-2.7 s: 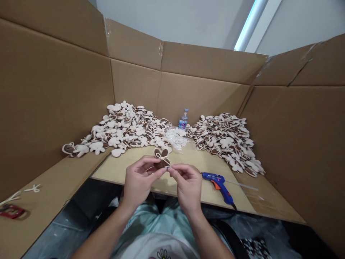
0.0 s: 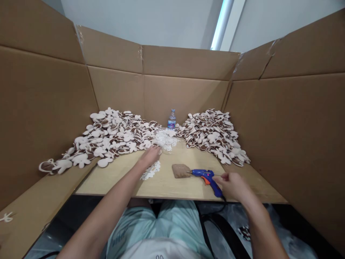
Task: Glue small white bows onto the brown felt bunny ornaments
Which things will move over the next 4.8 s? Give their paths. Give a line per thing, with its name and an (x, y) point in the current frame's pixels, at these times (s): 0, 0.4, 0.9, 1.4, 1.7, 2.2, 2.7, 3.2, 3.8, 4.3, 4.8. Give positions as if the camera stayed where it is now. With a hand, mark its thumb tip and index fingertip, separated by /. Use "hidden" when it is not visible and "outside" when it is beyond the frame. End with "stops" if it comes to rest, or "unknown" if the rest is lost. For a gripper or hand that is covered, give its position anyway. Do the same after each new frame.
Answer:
blue hot glue gun: (208, 176) (208, 175) (210, 167) (206, 163) (203, 161) (191, 167) stops
brown felt bunny ornament: hidden (156, 151) (153, 153) (149, 155) (153, 172) (157, 176) stops
right hand: (214, 176)/(219, 181) (210, 184)/(212, 185) (208, 174)/(212, 177) unknown

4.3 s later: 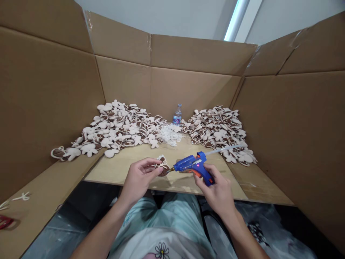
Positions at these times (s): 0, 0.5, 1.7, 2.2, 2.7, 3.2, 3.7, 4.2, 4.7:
blue hot glue gun: (195, 163) (196, 163) (208, 171) stops
brown felt bunny ornament: (162, 168) (161, 168) (148, 160) (146, 159) (148, 161) (149, 163) (149, 163) (151, 163) (155, 161)
left hand: (164, 168)/(162, 164) (164, 168)/(162, 164) (151, 159)/(150, 155) (149, 157)/(148, 154) (151, 160)/(151, 156) (152, 160)/(153, 157) (152, 161)/(152, 157) (153, 161)/(154, 157) (161, 171)/(157, 158)
right hand: (196, 175)/(199, 169) (197, 175)/(200, 168) (192, 171)/(190, 172) (165, 163)/(162, 166) (164, 164)/(161, 166) (163, 164)/(162, 168) (160, 163)/(160, 165) (167, 167)/(165, 166) (166, 172)/(163, 172)

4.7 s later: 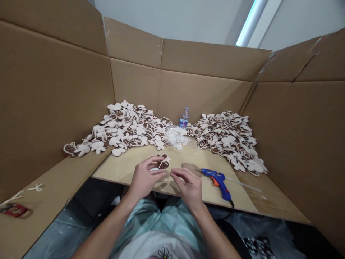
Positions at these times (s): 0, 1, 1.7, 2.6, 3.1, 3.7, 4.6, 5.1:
brown felt bunny ornament: (162, 163) (161, 165) (162, 166) (168, 171) (165, 170) (164, 169) (163, 166) (175, 176)
small white tag: (169, 172) (166, 171) (166, 171) (168, 173) (170, 174) (169, 173) (166, 170) (178, 183)
left hand: (168, 173)/(164, 159) (165, 171)/(164, 162) (166, 171)/(163, 164) (168, 177)/(168, 168) (169, 174)/(166, 165) (167, 172)/(164, 163) (165, 168)/(163, 162) (177, 179)/(177, 172)
right hand: (173, 175)/(170, 174) (169, 172)/(169, 173) (166, 172)/(172, 169) (166, 178)/(172, 167) (170, 171)/(172, 170) (177, 167)/(173, 165) (188, 179)/(188, 182) (187, 177)/(186, 181)

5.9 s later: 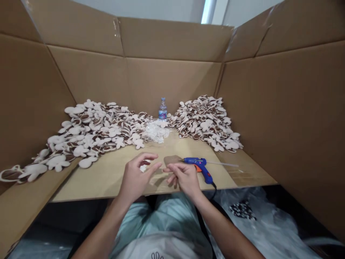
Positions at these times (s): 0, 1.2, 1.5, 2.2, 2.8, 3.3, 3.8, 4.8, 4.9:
blue hot glue gun: (199, 163) (199, 163) (199, 163) (199, 163) (199, 163) (201, 162) (199, 163) (189, 161) (185, 165)
brown felt bunny ornament: hidden hidden hidden hidden hidden (90, 154) (121, 160) (141, 169) (140, 170)
left hand: (162, 163)/(159, 159) (157, 150)/(160, 146) (158, 156)/(164, 157) unknown

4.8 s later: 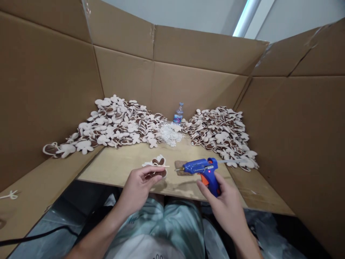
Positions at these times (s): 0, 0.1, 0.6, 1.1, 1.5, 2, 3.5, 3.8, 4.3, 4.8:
blue hot glue gun: (205, 169) (200, 172) (195, 173) (196, 172) (196, 172) (197, 172) (210, 176) stops
brown felt bunny ornament: (158, 167) (157, 167) (160, 169) (161, 170) (160, 170) (159, 169) (139, 158) (139, 159) (141, 159) (147, 160)
left hand: (162, 174)/(165, 169) (162, 175)/(165, 169) (162, 175)/(166, 169) (161, 175)/(166, 168) (161, 175)/(165, 167) (160, 175)/(164, 167) (143, 162)/(146, 154) (142, 162)/(145, 154) (144, 163)/(148, 155) (148, 166)/(152, 158)
right hand: (199, 181)/(203, 180) (196, 185)/(200, 182) (191, 186)/(194, 185) (193, 185)/(194, 182) (194, 184)/(194, 181) (195, 183)/(195, 179) (161, 165)/(157, 164) (161, 163)/(157, 165) (162, 165)/(158, 166) (164, 163)/(163, 164)

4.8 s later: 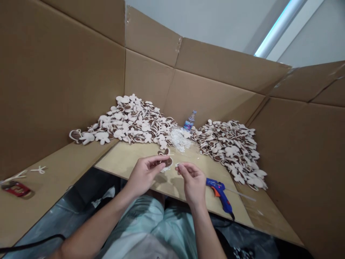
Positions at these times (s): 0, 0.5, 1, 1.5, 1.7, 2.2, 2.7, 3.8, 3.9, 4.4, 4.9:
brown felt bunny ornament: (165, 158) (168, 161) (168, 162) (169, 164) (169, 166) (174, 181) (179, 190) (190, 184) (189, 186) hidden hidden
small white tag: (177, 168) (174, 171) (174, 172) (175, 173) (174, 174) (176, 186) (179, 198) (188, 189) (186, 190) hidden hidden
left hand: (167, 164)/(170, 158) (173, 173)/(175, 164) (172, 173)/(176, 167) (173, 174)/(177, 169) (175, 178)/(175, 170) (182, 192)/(179, 189) (187, 211)/(181, 200) (174, 170)/(175, 178) (168, 162)/(168, 171) (160, 154)/(156, 156) (156, 147)/(153, 152)
right hand: (179, 165)/(178, 165) (178, 173)/(178, 174) (178, 173)/(179, 174) (178, 174)/(184, 176) (176, 182)/(184, 167) (181, 195)/(177, 185) (191, 192)/(182, 186) (196, 189)/(193, 183) (195, 190)/(192, 186) (227, 179)/(223, 178) (227, 181)/(227, 191)

